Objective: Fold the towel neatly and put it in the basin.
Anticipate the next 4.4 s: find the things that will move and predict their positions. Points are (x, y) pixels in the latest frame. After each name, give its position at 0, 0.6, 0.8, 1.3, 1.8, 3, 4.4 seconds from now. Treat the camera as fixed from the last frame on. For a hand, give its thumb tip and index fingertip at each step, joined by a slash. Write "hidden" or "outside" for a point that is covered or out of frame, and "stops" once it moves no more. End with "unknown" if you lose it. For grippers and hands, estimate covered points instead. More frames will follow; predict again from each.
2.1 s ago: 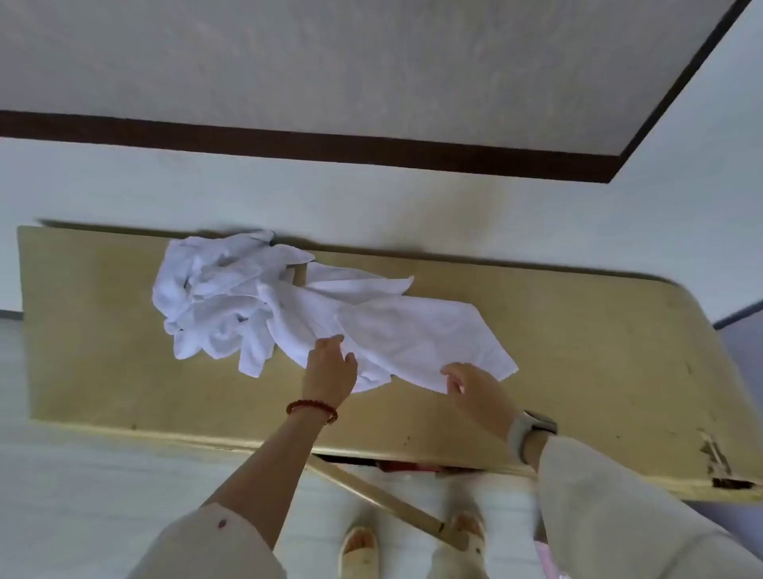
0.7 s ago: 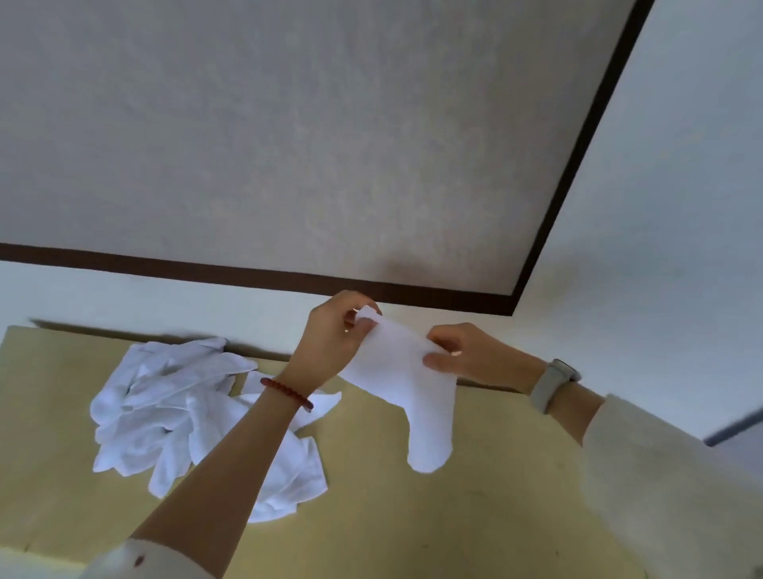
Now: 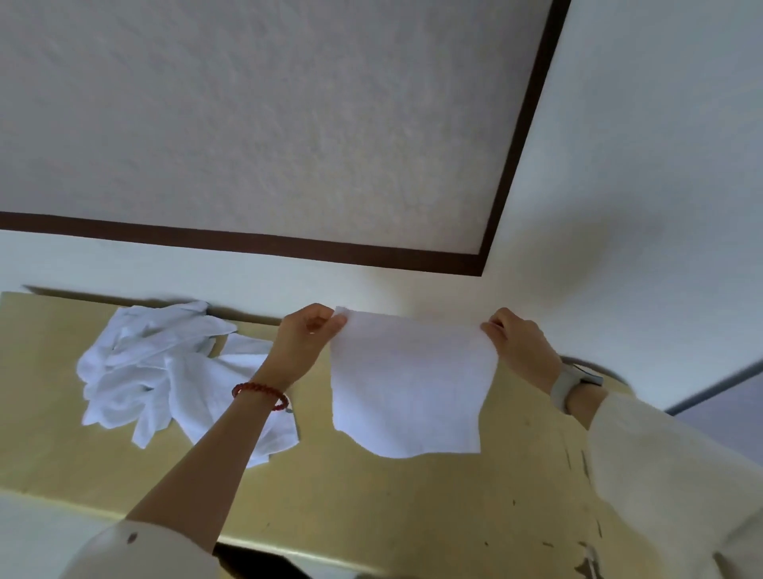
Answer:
small white towel: (410, 382) (404, 397) (413, 456) (411, 439) (406, 428) (405, 428) (401, 433)
left hand: (342, 318)/(333, 333) (336, 446)/(332, 446) (353, 519)/(349, 518) (342, 438)/(343, 435) (336, 406)/(338, 410) (336, 409)/(335, 406) (374, 399)/(375, 401)
right hand: (482, 321)/(492, 333) (486, 417)/(482, 416) (497, 492)/(493, 489) (474, 415)/(467, 417) (460, 388)/(458, 397) (457, 383)/(458, 384) (400, 395)/(401, 395)

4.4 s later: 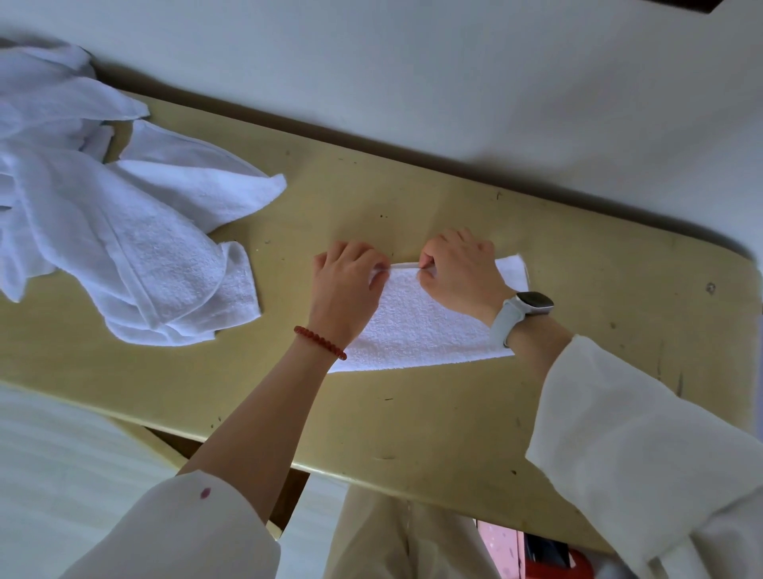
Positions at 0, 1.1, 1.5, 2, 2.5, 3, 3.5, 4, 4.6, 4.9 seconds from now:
small white towel: (417, 320) (418, 318) (419, 314) (424, 310) (428, 310) (423, 311) (400, 309) (401, 320) (419, 322) (392, 303)
left hand: (381, 266)/(383, 267) (374, 263)/(377, 269) (372, 255)/(379, 261) (383, 307)/(400, 281) (383, 316)/(373, 277) (367, 332)/(361, 295) (315, 284)/(301, 262) (310, 280)/(299, 267) (311, 278)/(303, 271) (287, 244)/(286, 241)
right hand: (424, 263)/(425, 262) (429, 260)/(429, 265) (441, 252)/(432, 259) (450, 305)/(436, 275) (485, 291)/(486, 262) (470, 318)/(471, 276) (460, 346)/(468, 333) (358, 222)/(379, 224) (368, 218)/(349, 213) (359, 196)/(362, 202)

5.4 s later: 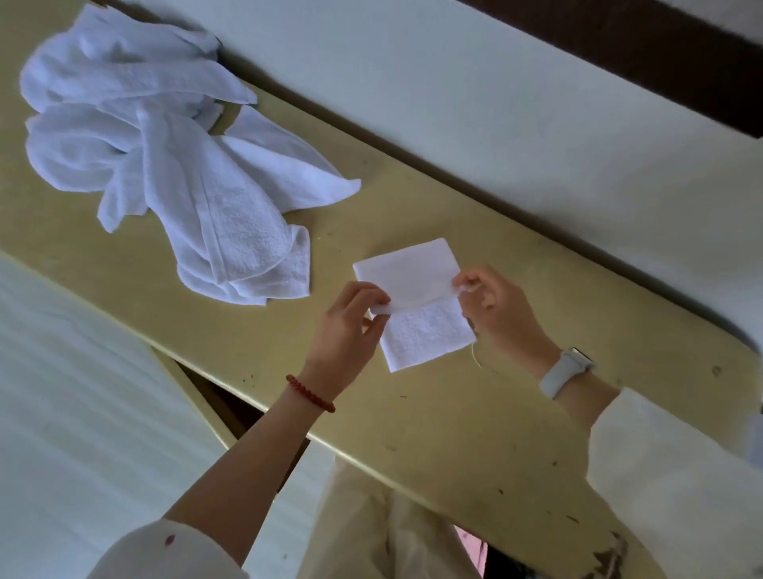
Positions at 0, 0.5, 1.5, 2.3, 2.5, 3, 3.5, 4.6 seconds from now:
small white towel: (415, 301) (417, 313) (424, 318) (422, 314) stops
left hand: (382, 313)/(386, 301) (397, 357)/(401, 349) (401, 370)/(403, 375) (392, 370)/(404, 369) (388, 367)/(399, 364) (365, 325)/(376, 309) (366, 302)/(369, 281) (397, 359)/(398, 358)
right hand: (461, 291)/(454, 289) (474, 318)/(466, 308) (485, 332)/(472, 321) (479, 333)/(476, 328) (464, 353)/(452, 337) (427, 378)/(416, 342) (428, 378)/(415, 343) (456, 365)/(434, 339)

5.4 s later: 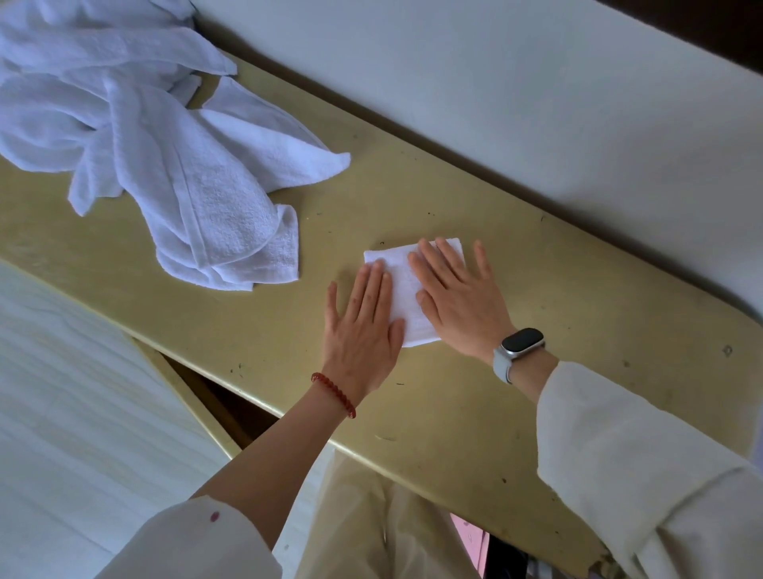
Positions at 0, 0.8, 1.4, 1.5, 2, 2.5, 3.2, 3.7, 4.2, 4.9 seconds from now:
small white towel: (412, 291) (421, 293) (422, 290) (417, 292) (417, 293) (415, 300) (395, 275) (311, 325) outside hidden
left hand: (392, 317)/(374, 279) (416, 308)/(402, 267) (406, 299)/(399, 264) (395, 290)/(391, 260) (385, 292)/(371, 257) (409, 260)/(412, 243) (366, 277)/(374, 242) (321, 254)/(320, 283) outside unknown
right hand: (423, 291)/(418, 253) (459, 239)/(443, 234) (482, 231)/(465, 222) (443, 257)/(430, 229) (439, 276)/(441, 238) (461, 319)/(451, 292) (436, 258)/(432, 252) (404, 222)/(398, 208) outside unknown

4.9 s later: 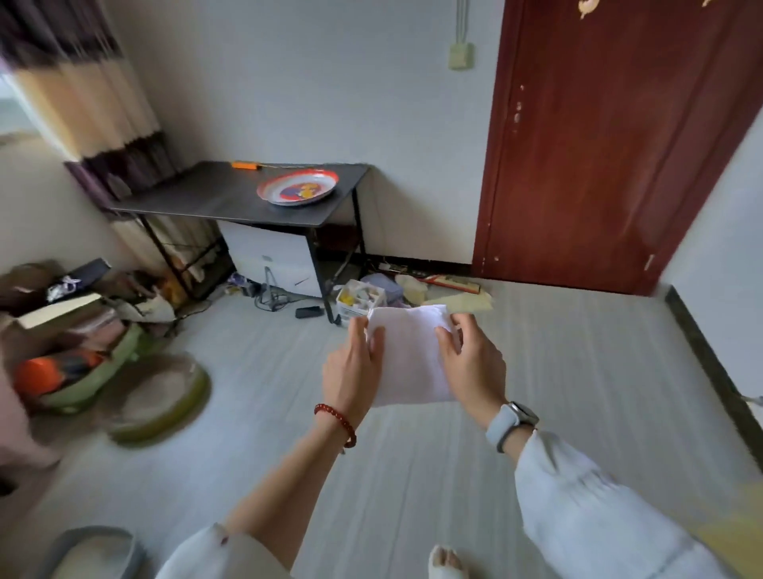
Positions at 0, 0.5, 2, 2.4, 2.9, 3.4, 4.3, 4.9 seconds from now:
small white towel: (410, 353) (311, 215) (287, 171) (288, 171) (287, 164) hidden hidden hidden
left hand: (375, 326)/(365, 329) (286, 212)/(282, 219) (285, 180)/(287, 181) (289, 190)/(291, 185) (315, 162)/(319, 164) (397, 206)/(413, 208) outside outside
right hand: (442, 325)/(450, 321) (333, 208)/(336, 208) (303, 175)/(305, 176) (298, 187)/(303, 184) (322, 164)/(324, 166) (396, 229)/(408, 232) outside outside

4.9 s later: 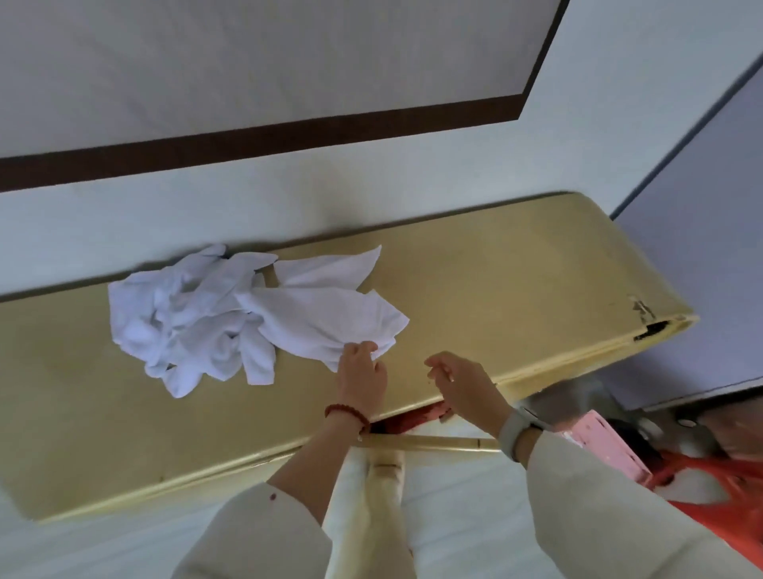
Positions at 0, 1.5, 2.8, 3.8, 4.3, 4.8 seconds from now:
small white towel: (324, 320) (466, 182) (501, 309) stops
left hand: (377, 360)/(373, 344) (419, 136)/(424, 142) (445, 289)/(444, 288) (476, 283)/(479, 283) (474, 283)/(477, 285) (496, 304)/(478, 292)
right hand: (439, 369)/(423, 364) (535, 97)/(520, 101) (545, 267)/(544, 270) (506, 276)/(504, 276) (503, 271)/(502, 273) (512, 298)/(495, 286)

